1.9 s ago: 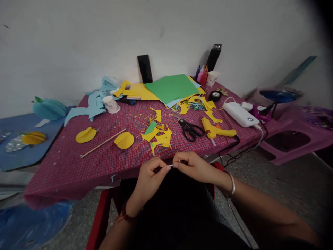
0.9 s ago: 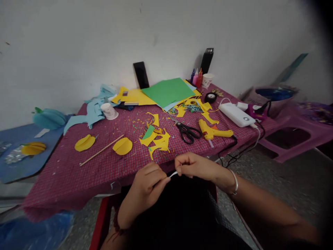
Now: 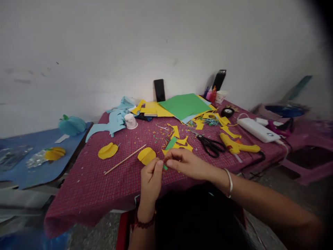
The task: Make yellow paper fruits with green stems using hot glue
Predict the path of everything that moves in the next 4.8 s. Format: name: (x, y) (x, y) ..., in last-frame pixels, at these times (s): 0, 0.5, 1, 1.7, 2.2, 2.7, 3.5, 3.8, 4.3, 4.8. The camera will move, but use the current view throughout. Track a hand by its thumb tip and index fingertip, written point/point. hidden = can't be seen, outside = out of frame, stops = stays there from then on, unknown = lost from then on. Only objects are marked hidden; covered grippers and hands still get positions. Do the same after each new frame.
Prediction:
small green paper stem: (165, 167) (183, 160) (195, 141) (174, 170) (166, 166) (159, 163) (157, 163) (158, 159) (162, 164) (166, 140)
left hand: (161, 161)/(163, 174) (181, 160)/(176, 155) unknown
right hand: (165, 160)/(167, 163) (186, 164)/(192, 167) (197, 142)/(199, 146) (180, 172)/(183, 175) (172, 202)/(176, 210) (165, 166)/(168, 168) (157, 162)/(158, 164) (161, 160)/(158, 157) (166, 165)/(163, 166) (168, 138)/(169, 138)

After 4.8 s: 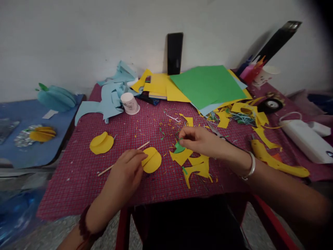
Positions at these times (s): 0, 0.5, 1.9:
small green paper stem: (177, 145) (161, 146) (165, 148)
wooden stick: (124, 159) (123, 160) (129, 187)
left hand: (140, 162)/(148, 158) (138, 160)/(146, 156) (120, 192)/(131, 172)
right hand: (180, 143)/(182, 144) (164, 143)/(165, 145) (167, 145)/(169, 148)

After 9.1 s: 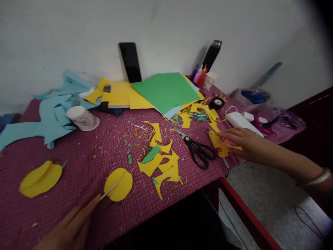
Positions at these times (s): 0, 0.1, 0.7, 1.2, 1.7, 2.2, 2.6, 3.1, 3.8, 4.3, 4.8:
small green paper stem: (130, 159) (130, 159) (132, 159) (128, 167) (129, 172) stops
wooden stick: hidden hidden (87, 216) (80, 222) (81, 223) (80, 226) stops
yellow hot glue gun: (222, 145) (213, 138) stops
right hand: (227, 144)/(214, 137) (218, 142)/(213, 143) (131, 158)/(131, 156) (127, 162)/(128, 164) (126, 170)/(127, 171) (126, 170)/(128, 172) (127, 171)/(129, 172) (127, 171)/(128, 172) (127, 169)/(124, 172) stops

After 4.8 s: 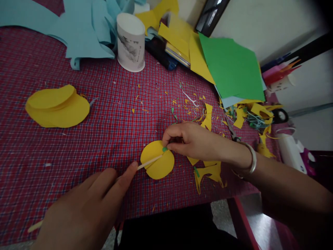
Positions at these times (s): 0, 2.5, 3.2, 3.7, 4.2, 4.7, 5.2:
small green paper stem: (164, 149) (167, 148) (167, 149) (171, 147) stops
wooden stick: (102, 189) hidden (105, 188) (108, 182) (110, 177) (111, 179) (96, 172)
larger green paper scrap: hidden hidden hidden hidden (213, 137) (215, 133) (235, 136)
right hand: (171, 145)/(164, 148) (175, 148)/(168, 147) (173, 146)/(167, 149) (177, 138)/(169, 138) (212, 131)/(209, 133) (216, 139)/(216, 142) (229, 136)/(236, 142)

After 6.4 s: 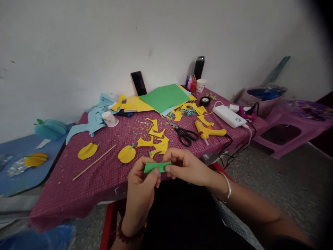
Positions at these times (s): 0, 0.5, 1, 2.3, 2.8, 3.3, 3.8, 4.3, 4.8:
larger green paper scrap: (157, 167) (159, 170) (160, 179) (157, 183) (162, 181) (152, 159) (143, 151) (136, 149) (156, 137)
black scissors: (183, 133) (183, 133) (183, 133) (183, 133) (183, 133) (181, 134) (180, 130) (172, 165) (175, 154)
left hand: (159, 167)/(155, 167) (161, 169)/(159, 169) (164, 180)/(164, 186) (162, 190)/(166, 182) (164, 175)/(164, 179) (153, 160)/(149, 160) (143, 156)/(141, 155) (137, 149)/(136, 153) (160, 134)/(158, 138)
right hand: (164, 170)/(167, 169) (168, 169)/(168, 166) (168, 175)/(172, 173) (164, 171)/(168, 175) (166, 172)/(168, 177) (187, 136)/(185, 133) (185, 133)/(180, 126) (179, 184)/(165, 158) (179, 162)/(168, 148)

